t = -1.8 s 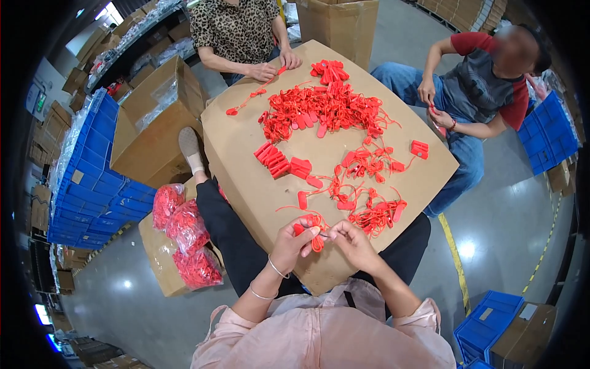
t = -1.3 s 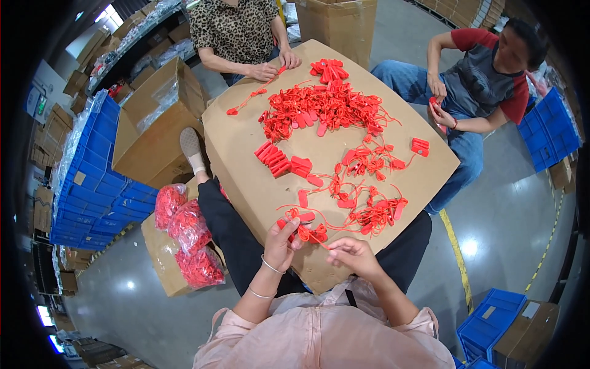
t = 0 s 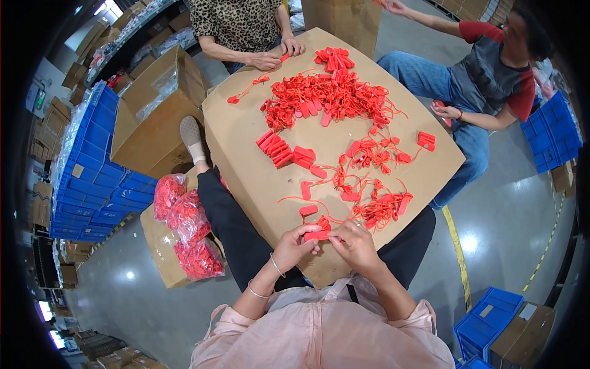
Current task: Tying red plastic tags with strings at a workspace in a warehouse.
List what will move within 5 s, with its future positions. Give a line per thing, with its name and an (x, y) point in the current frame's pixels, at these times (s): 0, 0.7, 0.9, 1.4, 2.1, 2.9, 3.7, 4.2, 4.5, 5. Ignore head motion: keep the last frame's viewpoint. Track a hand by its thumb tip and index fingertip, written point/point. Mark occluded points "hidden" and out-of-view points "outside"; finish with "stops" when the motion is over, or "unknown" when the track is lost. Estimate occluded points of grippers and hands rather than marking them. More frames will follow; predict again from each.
red tag bundle with string: (316, 233) (316, 235) (316, 235) (316, 236) (318, 238) (329, 227) (328, 246) (309, 226) (309, 229) (325, 234)
left hand: (316, 241)/(320, 229) (318, 243)/(323, 231) (317, 242)/(323, 230) (319, 243)/(325, 231) (317, 240)/(324, 231) (321, 231)/(325, 225) (325, 239)/(330, 236) (300, 208)/(307, 208) (301, 209)/(308, 212) (322, 217)/(325, 215)
right hand: (333, 239)/(334, 236) (333, 242)/(335, 238) (333, 242)/(335, 238) (331, 242)/(334, 241) (326, 245)/(328, 239) (352, 205)/(352, 203) (333, 220)/(331, 220) (319, 220)/(317, 220) (321, 225)/(322, 221) (333, 227)/(333, 220)

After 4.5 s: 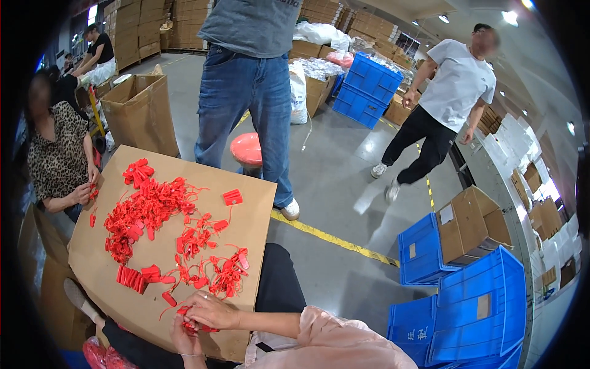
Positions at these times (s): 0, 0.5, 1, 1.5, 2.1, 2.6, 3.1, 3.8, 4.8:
red tag bundle with string: (192, 326) (202, 322) (202, 325) (201, 325) (205, 326) (204, 333) (207, 337) (197, 310) (179, 314)
left hand: (176, 314)/(182, 314) (192, 311)/(193, 308) (196, 317)/(196, 316) (192, 315)/(192, 315) (198, 319)/(202, 321) (195, 321)/(202, 325) (204, 332)/(208, 334) (193, 315)/(189, 308) (176, 314)/(171, 309)
right hand: (195, 317)/(193, 314) (201, 313)/(196, 309) (199, 311)/(197, 311) (196, 312)/(194, 310) (198, 310)/(196, 311) (212, 322)/(207, 322) (216, 326)/(213, 326) (203, 302)/(199, 300) (195, 326)/(192, 317)

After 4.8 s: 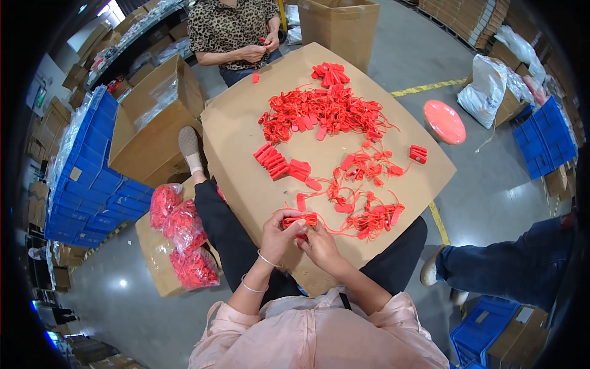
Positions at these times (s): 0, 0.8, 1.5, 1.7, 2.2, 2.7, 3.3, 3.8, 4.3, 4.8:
red tag bundle with string: (300, 221) (304, 234) (316, 247) (322, 246) outside hidden hidden hidden hidden hidden
red string with plastic pieces: hidden hidden hidden hidden (320, 234) (315, 231) (307, 235) (314, 231) stops
left hand: (300, 221)/(298, 214) (302, 233)/(297, 227) (312, 251)/(313, 244) (317, 247)/(319, 239) (307, 247)/(311, 238) (292, 231)/(291, 228) (292, 226)/(289, 224) (296, 184)/(294, 180) (300, 172)/(298, 165) (294, 174)/(292, 163)
right hand: (302, 240)/(305, 231) (319, 244)/(319, 238) (324, 240)/(321, 237) (330, 248)/(325, 246) (357, 9)/(350, 7) (353, 218)/(346, 216) (309, 230)/(305, 219) (321, 251)/(321, 248) (322, 261)/(323, 258) (320, 261)/(321, 259)

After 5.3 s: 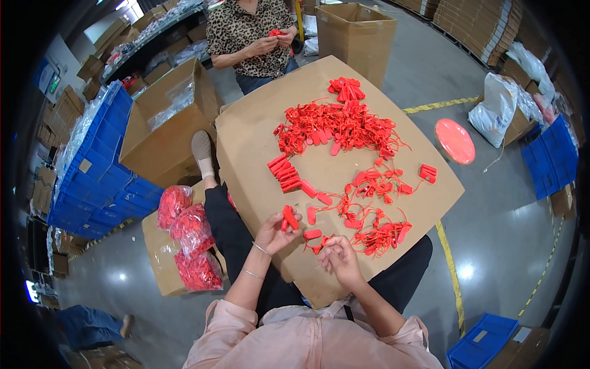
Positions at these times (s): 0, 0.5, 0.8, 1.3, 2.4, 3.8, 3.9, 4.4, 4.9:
small stack of flat red tags: (289, 219) (304, 240) (300, 239) (303, 254) (306, 249) (325, 240) (323, 241) (324, 239) (315, 240)
red string with plastic pieces: (320, 245) (324, 232) (323, 234) (324, 244) (325, 241) (330, 250) (334, 252) (334, 250) (312, 254)
left hand: (280, 214)/(294, 210) (297, 235)/(307, 231) (293, 232)/(294, 229) (307, 252)/(309, 253) (310, 246)/(311, 249) (326, 236)/(332, 239) (326, 234)/(332, 235) (327, 231)/(333, 237) (316, 238)/(316, 246)
right hand: (326, 250)/(324, 249) (308, 246)/(310, 239) (314, 246)/(317, 243) (322, 256)/(321, 253) unknown

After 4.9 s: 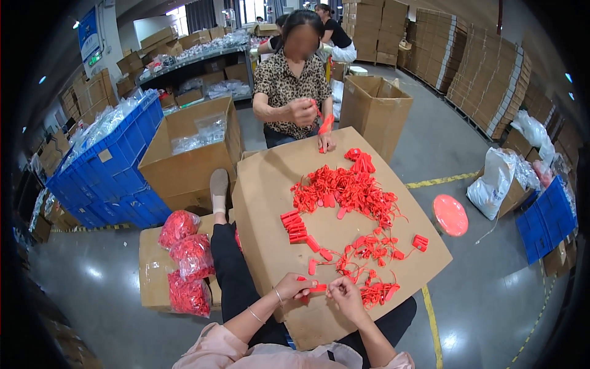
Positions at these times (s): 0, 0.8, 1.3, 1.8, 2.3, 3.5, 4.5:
small stack of flat red tags: (312, 286) (324, 297) (316, 277) (316, 283) (324, 286) (309, 294) (313, 296)
left hand: (313, 285)/(311, 292) (328, 298)/(327, 299) (317, 273)/(321, 277) (323, 279)/(325, 279) (327, 288)/(325, 285) (314, 291)/(314, 293) (312, 296)/(311, 299)
right hand: (331, 287)/(330, 287) (338, 283)/(336, 277) (329, 283)/(326, 283) (327, 286)/(325, 282) (338, 282)/(338, 279) (322, 291)/(319, 287) (325, 299)/(323, 298)

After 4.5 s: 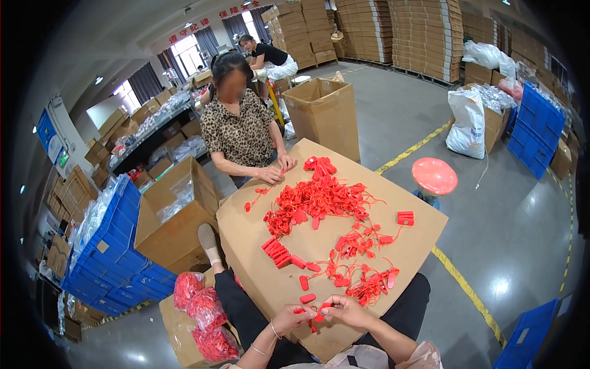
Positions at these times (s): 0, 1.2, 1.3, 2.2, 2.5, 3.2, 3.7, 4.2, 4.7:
small stack of flat red tags: (313, 311) (312, 307) (311, 307) (313, 298) (312, 298) (305, 298) (292, 273) (285, 284) (283, 287)
red string with plastic pieces: (315, 322) (314, 310) (316, 310) (321, 295) (320, 294) (317, 299) (306, 271) (302, 285) (290, 285)
left hand: (312, 311)/(314, 314) (304, 309)/(309, 308) (306, 309)/(310, 309) (314, 303)/(312, 299) (312, 301)/(308, 298) (312, 301)/(311, 293) (296, 274)/(298, 269) (291, 283)/(292, 280) (282, 284)/(275, 284)
right hand: (325, 311)/(323, 310) (328, 303)/(322, 300) (328, 306)/(324, 298) (326, 298)/(326, 291) (325, 297)/(325, 292) (321, 297)/(318, 291) (328, 286)/(325, 276) (312, 309)/(310, 302) (301, 308)/(298, 305)

